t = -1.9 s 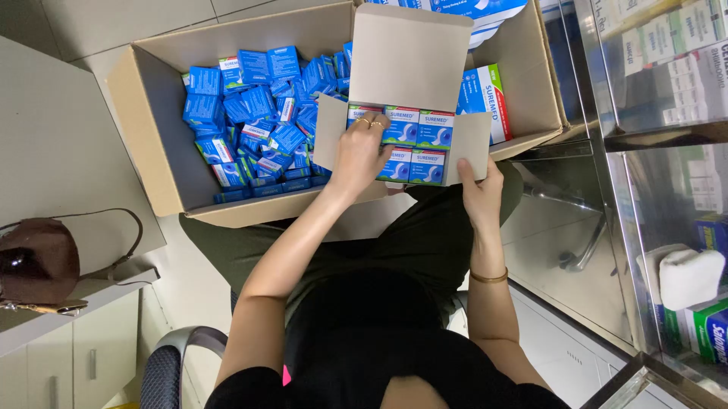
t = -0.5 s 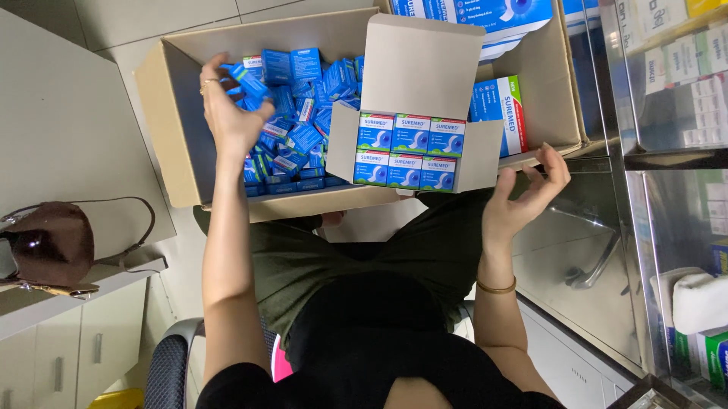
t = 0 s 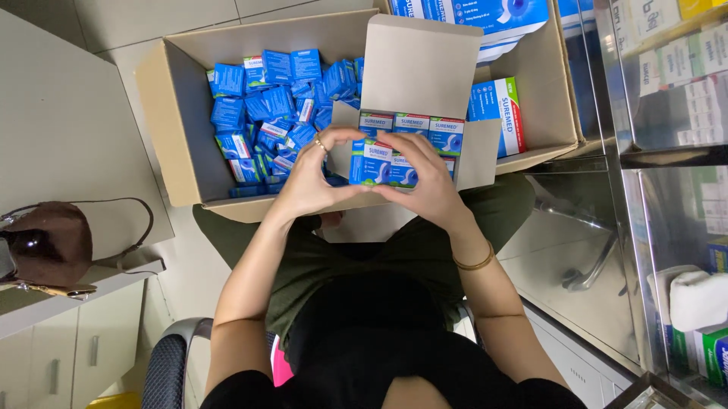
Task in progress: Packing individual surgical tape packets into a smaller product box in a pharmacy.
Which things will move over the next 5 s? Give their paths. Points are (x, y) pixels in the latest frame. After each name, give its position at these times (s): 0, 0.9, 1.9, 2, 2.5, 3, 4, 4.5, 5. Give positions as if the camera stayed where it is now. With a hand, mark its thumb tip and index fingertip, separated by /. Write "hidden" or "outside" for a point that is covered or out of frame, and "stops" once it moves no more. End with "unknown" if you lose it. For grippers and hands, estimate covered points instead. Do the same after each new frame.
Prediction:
small blue tape packet: (371, 162) (372, 131) (376, 125) stops
small blue tape packet: hidden hidden hidden hidden (274, 128) (307, 114) (430, 170) (440, 170) (439, 168)
left hand: (366, 188)/(360, 135) (332, 147)/(323, 122) (284, 108)/(267, 99) (285, 124)/(267, 107) (295, 168)/(286, 138) (304, 140)/(295, 88) (415, 171)/(407, 153) (424, 168)/(423, 153) (290, 90)/(281, 82)
right hand: (374, 190)/(379, 137) (374, 158)/(367, 119) (391, 152)/(404, 123) (400, 156)/(412, 129) (422, 160)/(433, 138) (428, 170)/(436, 149) (480, 159)/(492, 144) stops

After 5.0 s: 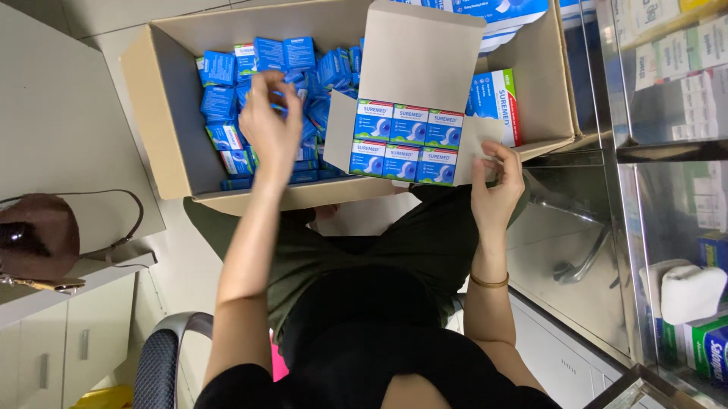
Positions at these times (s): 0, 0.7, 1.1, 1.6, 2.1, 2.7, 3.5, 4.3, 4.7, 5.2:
small blue tape packet: hidden hidden (312, 93) (401, 165) (380, 162) (399, 161) (401, 160) hidden hidden hidden
small blue tape packet: hidden hidden hidden hidden hidden (284, 116) (285, 102) (373, 170) (369, 165) (367, 160)
left hand: (286, 84)/(276, 75) (296, 102)/(296, 101) (289, 107)/(281, 96) (371, 161)/(379, 151) (323, 143)/(327, 139) (295, 120)/(286, 109) (295, 120)/(273, 79) (347, 183)/(328, 138) (345, 171)/(330, 144) (364, 174)/(352, 149)
right hand: (477, 158)/(486, 143) (475, 161)/(485, 146) (439, 162)/(447, 143) (388, 205)/(402, 137) (364, 190)/(363, 157) (380, 187)/(387, 150) (398, 177)/(404, 149) (372, 197)/(377, 154) (367, 186)/(370, 154) (378, 180)/(386, 153)

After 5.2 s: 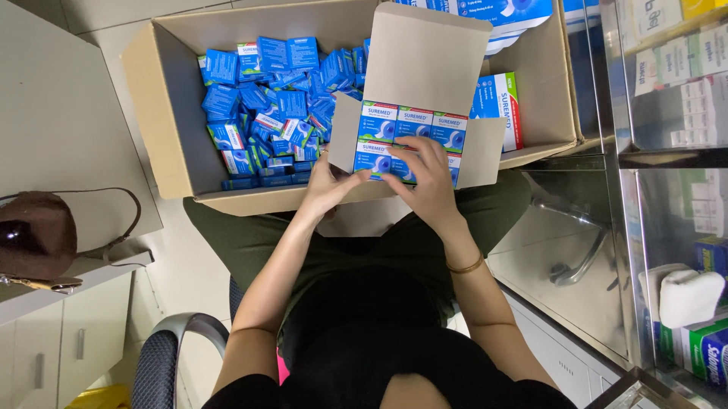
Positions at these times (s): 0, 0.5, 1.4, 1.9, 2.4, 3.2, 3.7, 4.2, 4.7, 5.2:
blue Suremed product box: (416, 118) (418, 120) (426, 140) (414, 144) stops
left hand: (368, 173)/(355, 148) (368, 175)/(350, 129) (372, 163)/(362, 148) (405, 184)/(408, 194) (396, 186)/(398, 204) (398, 186)/(401, 201) (397, 184)/(400, 199) (403, 184)/(407, 197) (430, 188)/(431, 193) (386, 184)/(376, 198)
right hand: (383, 179)/(392, 152) (533, 161)/(540, 149) (463, 150)/(516, 98) (431, 196)/(442, 159) (427, 190)/(435, 160) (434, 187)/(436, 164) (429, 191)/(431, 167) (436, 184)/(429, 168) stops

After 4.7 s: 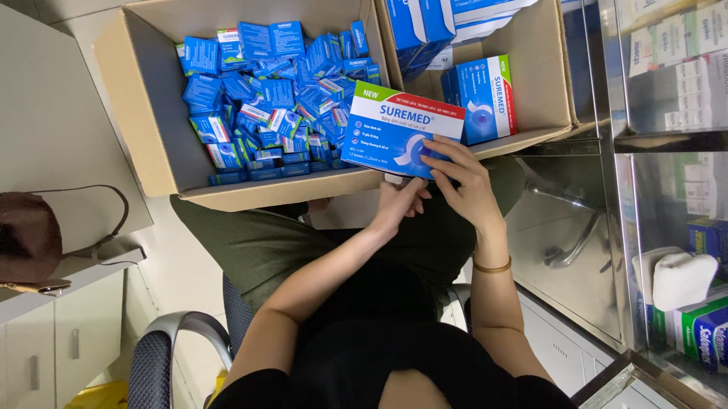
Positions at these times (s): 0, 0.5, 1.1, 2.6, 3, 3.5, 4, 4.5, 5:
blue Suremed product box: (402, 131) (406, 128) (409, 129) (422, 128) (525, 62) (509, 94) (508, 97) (520, 92) (520, 92)
blue Suremed product box with handwriting: (435, 20) (435, 20) (435, 20) (435, 20) (435, 20) (435, 20) (435, 20) outside outside
left hand: (422, 179)/(424, 184) (378, 176)/(367, 192) (383, 179)/(385, 167) (376, 168)/(368, 166) (329, 151)/(326, 152) (339, 150)/(333, 153) stops
right hand: (431, 172)/(422, 157) (429, 176)/(420, 163) (423, 163)/(423, 145) (376, 180)/(396, 92) (458, 117)/(547, 33) (461, 107)/(516, 42) (457, 100)/(509, 40) (429, 35)/(447, 29) (442, 40)/(460, 23)

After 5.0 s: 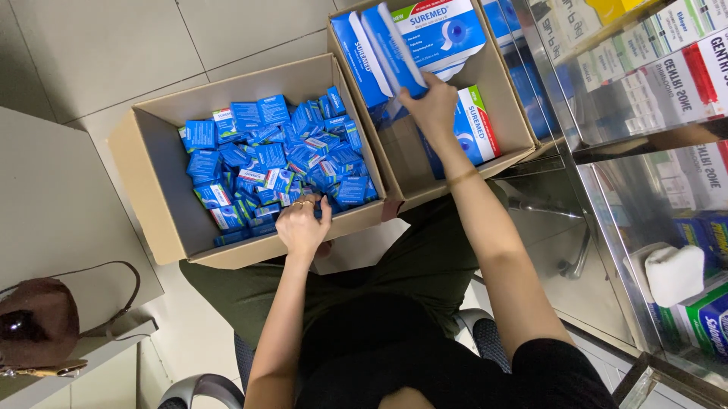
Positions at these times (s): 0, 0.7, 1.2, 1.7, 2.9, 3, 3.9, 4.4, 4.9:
blue Suremed product box with handwriting: (395, 51) (378, 176) (378, 174) (375, 151) (396, 152) stops
small blue tape packet: hidden hidden hidden hidden hidden hidden hidden (289, 162) (359, 224)
small blue tape packet: hidden hidden hidden hidden hidden hidden hidden (264, 164) (339, 200)
left hand: (323, 197)/(316, 200) (313, 184)/(314, 179) (333, 185)/(319, 165) (344, 190)/(320, 165) (325, 175)/(321, 172) (306, 170)/(307, 165) (333, 167)/(328, 179) (288, 169)/(254, 156) (347, 212)/(343, 177)
right hand: (400, 88)/(413, 73) (413, 213)/(416, 197) (439, 145)/(447, 135) (415, 124)/(430, 104) (458, 181)/(474, 163) (465, 181)/(480, 163) (475, 186)/(474, 177) (510, 188)/(536, 171) (378, 226)/(366, 197)

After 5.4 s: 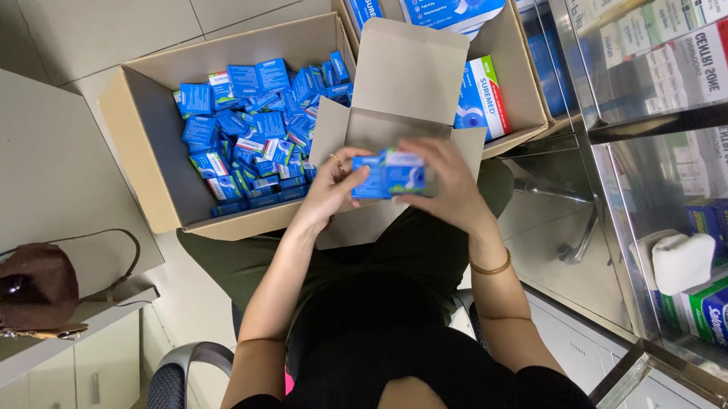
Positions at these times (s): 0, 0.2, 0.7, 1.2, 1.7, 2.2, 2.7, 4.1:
small blue tape packet: (405, 174) (420, 145) stops
small blue tape packet: (369, 177) (365, 160) (369, 157) (382, 155) (385, 158) (385, 143) stops
left hand: (368, 172)/(372, 157) (362, 160)/(357, 144) (368, 160)/(358, 140) (372, 168)/(376, 154) (385, 178)/(382, 142) (396, 172)/(368, 131) (385, 161)/(376, 130) (294, 148)/(290, 144)
right hand: (398, 207)/(396, 148) (417, 167)/(424, 120) (419, 164)/(439, 125) (410, 167)/(446, 109) (409, 169)/(444, 106) (409, 170)/(443, 107) (409, 171)/(442, 105) (391, 169)/(413, 132)

